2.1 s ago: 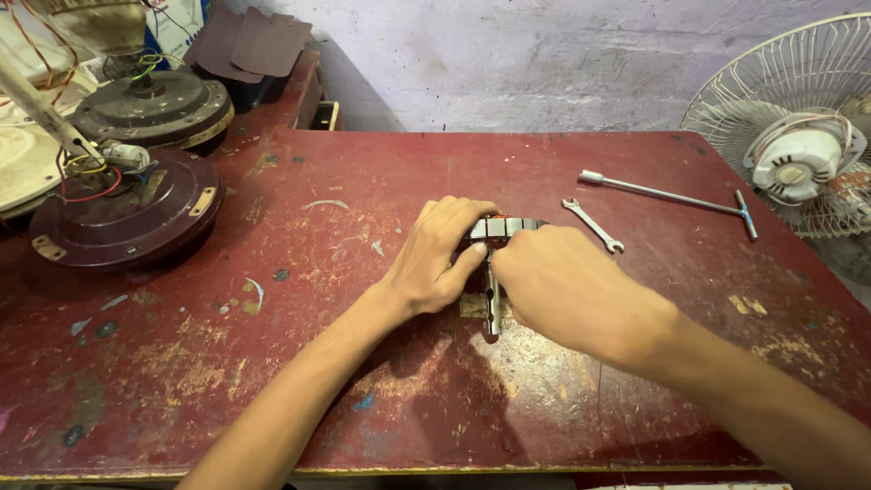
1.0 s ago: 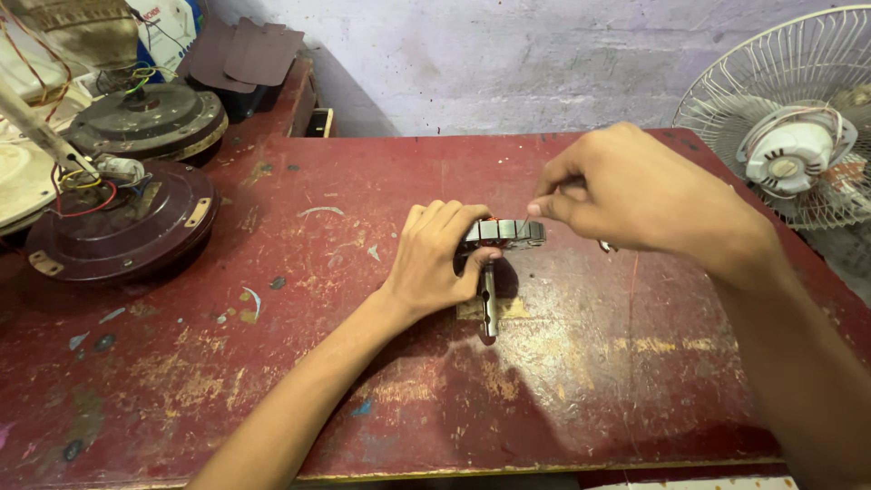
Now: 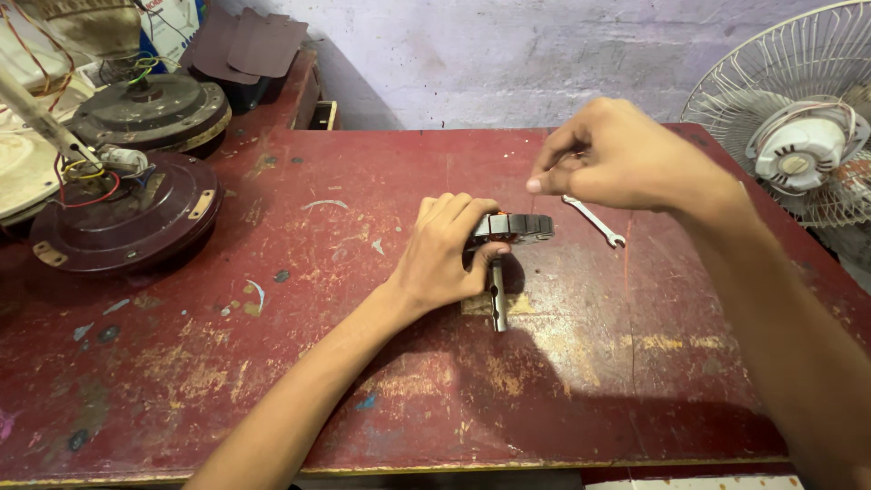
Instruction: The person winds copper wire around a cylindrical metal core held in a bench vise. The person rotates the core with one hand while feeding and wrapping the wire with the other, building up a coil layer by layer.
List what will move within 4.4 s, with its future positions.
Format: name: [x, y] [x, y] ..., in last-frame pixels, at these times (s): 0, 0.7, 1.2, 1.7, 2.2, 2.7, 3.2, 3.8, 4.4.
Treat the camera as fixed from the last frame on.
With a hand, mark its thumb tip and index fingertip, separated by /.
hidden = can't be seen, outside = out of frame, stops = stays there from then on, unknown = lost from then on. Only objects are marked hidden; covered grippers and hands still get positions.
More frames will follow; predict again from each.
thin copper wire: [627, 279] [582, 256] [589, 256] [605, 288] [618, 301] [617, 314] [586, 356] [657, 335] [634, 299]
left hand: [508, 248]/[492, 208] [509, 250]/[497, 208] [510, 249]/[516, 193] [514, 246]/[495, 194] [513, 246]/[500, 210] [505, 246]/[499, 215] [494, 239]/[501, 211] [517, 245]/[503, 209] [515, 247]/[496, 206]
right hand: [535, 189]/[541, 183] [506, 205]/[509, 196] [517, 211]/[514, 209] [511, 196]/[509, 198] [517, 215]/[523, 205] [510, 229]/[527, 228] [539, 282]/[538, 281] [560, 273]/[544, 263] [543, 204]/[550, 194]

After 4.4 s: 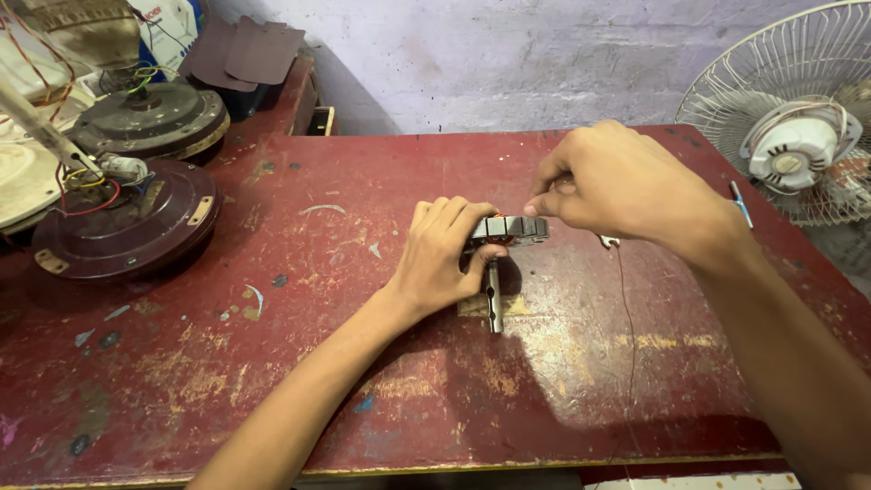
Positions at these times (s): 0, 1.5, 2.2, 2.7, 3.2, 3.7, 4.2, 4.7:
thin copper wire: [625, 299] [607, 281] [593, 288] [586, 287] [589, 280] [608, 287] [623, 308] [630, 332]
left hand: [508, 250]/[489, 210] [505, 249]/[491, 214] [506, 250]/[497, 200] [502, 250]/[488, 205] [503, 249]/[477, 212] [502, 249]/[479, 194] [500, 252]/[487, 214] [478, 253]/[487, 215]
right hand: [535, 207]/[541, 198] [518, 180]/[533, 181] [489, 175]/[490, 165] [483, 181]/[489, 168] [483, 188]/[478, 178] [501, 204]/[489, 200] [515, 227]/[505, 222] [519, 251]/[505, 246]

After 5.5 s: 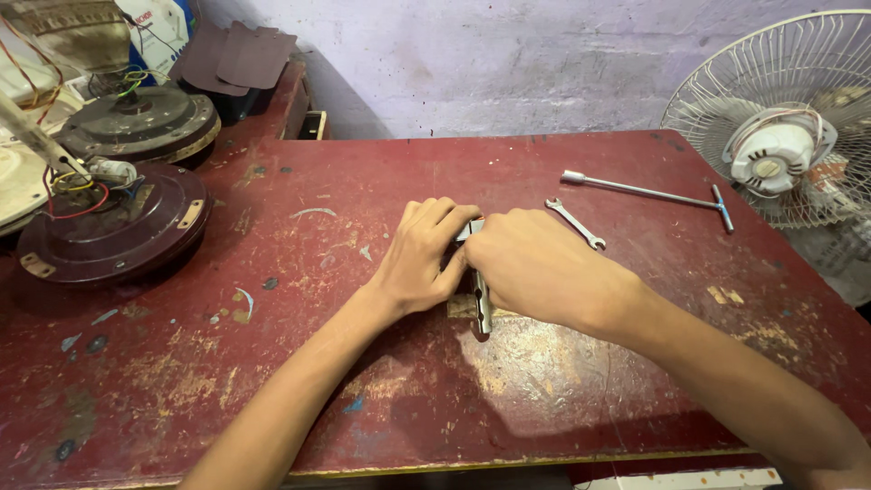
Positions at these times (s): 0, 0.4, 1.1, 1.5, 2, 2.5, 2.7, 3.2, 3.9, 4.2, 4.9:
thin copper wire: [561, 367] [633, 372] [605, 315] [591, 300] [579, 286] [569, 279] [567, 279] [586, 294] [582, 314] [582, 328] [540, 391]
left hand: [469, 252]/[476, 217] [476, 251]/[472, 217] [490, 251]/[472, 217] [492, 253]/[474, 216] [490, 253]/[475, 218] [490, 252]/[480, 204] [490, 252]/[481, 211] [488, 250]/[463, 214] [489, 251]/[470, 222] [485, 256]/[466, 223] [482, 245]/[472, 211]
right hand: [501, 277]/[503, 273] [558, 307]/[554, 302] [514, 221]/[525, 206] [510, 210]/[519, 194] [500, 211]/[506, 199] [492, 199]/[496, 189] [485, 201]/[493, 188] [531, 238]/[525, 221] [507, 244]/[488, 232] [525, 262]/[482, 258] [473, 289]/[484, 289]

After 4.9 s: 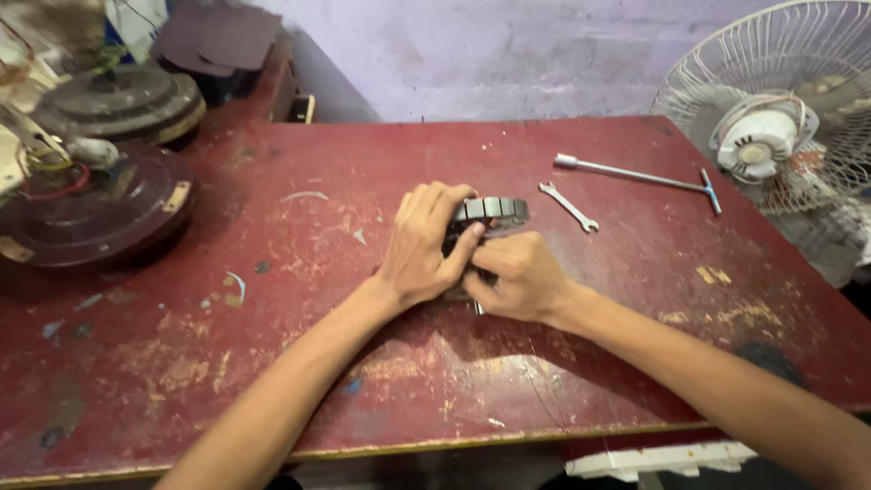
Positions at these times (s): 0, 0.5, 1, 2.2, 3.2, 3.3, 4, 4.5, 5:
thin copper wire: [535, 367] [531, 364] [558, 339] [537, 293] [563, 288] [563, 290] [551, 279] [545, 278] [536, 332]
left hand: [477, 226]/[468, 192] [479, 226]/[469, 194] [483, 225]/[466, 196] [484, 229]/[464, 202] [483, 225]/[469, 200] [484, 227]/[471, 200] [486, 232]/[492, 188] [491, 230]/[473, 203] [489, 230]/[479, 193]
right hand: [468, 270]/[478, 271] [487, 248]/[507, 265] [508, 227]/[509, 225] [558, 195]/[549, 219] [525, 171]/[552, 191] [518, 170]/[544, 185] [491, 169]/[504, 166] [502, 176]/[507, 171] [485, 213]/[490, 207]

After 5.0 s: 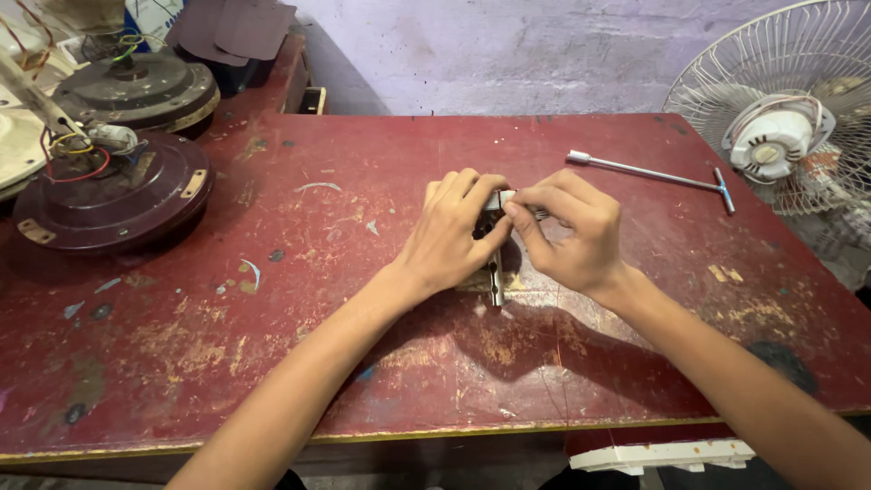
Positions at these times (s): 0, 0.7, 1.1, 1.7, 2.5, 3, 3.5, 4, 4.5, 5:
thin copper wire: [558, 324] [550, 355] [550, 352] [550, 345] [543, 318] [542, 318] [544, 329] [544, 333] [539, 347] [546, 343]
left hand: [512, 222]/[504, 185] [492, 222]/[499, 191] [503, 223]/[499, 189] [488, 234]/[498, 167] [491, 233]/[502, 172] [491, 233]/[501, 170] [492, 232]/[499, 165] [492, 234]/[499, 172] [494, 235]/[496, 170] [495, 240]/[505, 165]
right hand: [510, 204]/[515, 198] [519, 238]/[515, 246] [522, 245]/[520, 250] [501, 233]/[513, 174] [500, 225]/[506, 186] [505, 218]/[502, 185] [506, 220]/[501, 186] [507, 221]/[502, 185] stops

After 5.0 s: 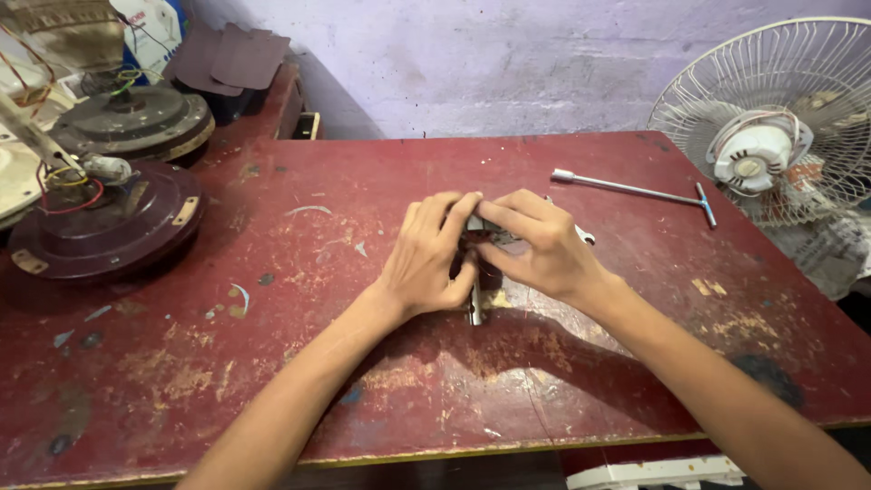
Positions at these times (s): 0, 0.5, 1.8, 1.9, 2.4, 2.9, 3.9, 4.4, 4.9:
thin copper wire: [524, 361] [516, 332] [521, 334] [520, 335] [507, 339] [512, 332] [519, 325] [542, 347] [556, 332]
left hand: [471, 259]/[476, 186] [457, 253]/[455, 209] [475, 251]/[467, 207] [469, 246]/[459, 208] [463, 228]/[449, 217] [461, 243]/[460, 213] [473, 237]/[470, 203] [464, 251]/[470, 210] [473, 256]/[472, 212]
right hand: [484, 246]/[478, 205] [505, 247]/[513, 233] [512, 206]/[498, 209] [511, 208]/[497, 210] [513, 207]/[506, 217] [513, 204]/[510, 209] [524, 206]/[519, 212] [512, 230]/[522, 232] [524, 234]/[540, 235]

